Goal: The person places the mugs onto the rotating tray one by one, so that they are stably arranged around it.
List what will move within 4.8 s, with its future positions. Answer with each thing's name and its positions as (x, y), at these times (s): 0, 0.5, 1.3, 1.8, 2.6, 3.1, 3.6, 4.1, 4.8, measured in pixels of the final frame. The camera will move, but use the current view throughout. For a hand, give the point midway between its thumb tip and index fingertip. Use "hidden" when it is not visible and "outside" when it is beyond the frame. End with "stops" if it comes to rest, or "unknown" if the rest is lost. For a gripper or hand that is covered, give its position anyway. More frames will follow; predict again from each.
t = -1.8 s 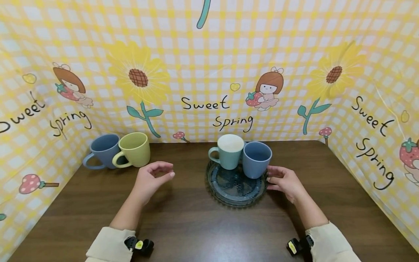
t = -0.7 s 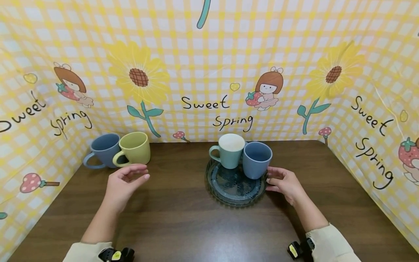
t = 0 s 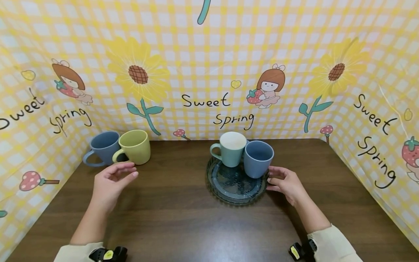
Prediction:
left hand: (131, 167) (123, 165) (115, 163) (112, 162) (112, 161) (116, 161) (122, 159) (127, 159) (129, 162)

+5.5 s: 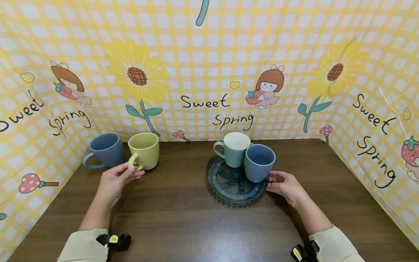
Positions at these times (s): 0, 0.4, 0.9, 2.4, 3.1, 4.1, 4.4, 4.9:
yellow-green mug: (144, 151) (147, 150) (151, 149) (169, 146) (179, 148) (192, 150) (194, 149) (202, 148)
left hand: (132, 164) (135, 164) (139, 164) (153, 162) (162, 163) (173, 166) (176, 165) (181, 163)
right hand: (260, 178) (260, 178) (261, 178) (258, 184) (258, 188) (261, 181) stops

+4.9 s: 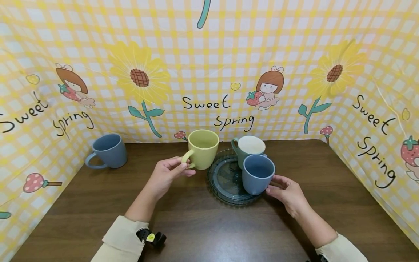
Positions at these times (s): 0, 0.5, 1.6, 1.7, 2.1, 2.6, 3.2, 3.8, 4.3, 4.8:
yellow-green mug: (203, 148) (210, 149) (223, 153) stops
left hand: (183, 163) (190, 161) (202, 163) (202, 164) (199, 163) (201, 164) (197, 164) (190, 168) (182, 169) (167, 169)

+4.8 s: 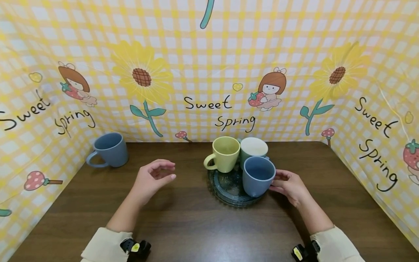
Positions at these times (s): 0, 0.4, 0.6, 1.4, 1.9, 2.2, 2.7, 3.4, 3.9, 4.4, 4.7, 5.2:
left hand: (168, 169) (159, 170) (156, 170) (139, 171) (124, 170) (119, 169) (107, 164) (93, 158) (89, 157) (89, 158) (91, 159) (99, 164)

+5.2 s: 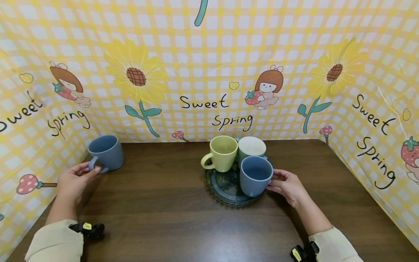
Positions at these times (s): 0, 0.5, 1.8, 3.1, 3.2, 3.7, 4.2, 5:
blue mug: (106, 152) (108, 154) (118, 155) (132, 156) (133, 156) (137, 157) (142, 160) (154, 159)
left hand: (94, 166) (102, 168) (109, 171) (121, 174) (121, 174) (124, 176) (128, 177) (138, 177)

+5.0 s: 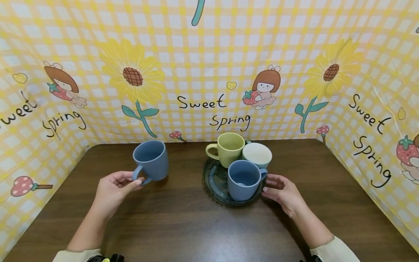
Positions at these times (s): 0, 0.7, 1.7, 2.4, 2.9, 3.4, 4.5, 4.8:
blue mug: (151, 160) (161, 159) (182, 157) (197, 156) (208, 157) (214, 155) stops
left hand: (136, 178) (145, 178) (164, 174) (180, 172) (191, 172) (198, 172) (199, 179) (193, 179)

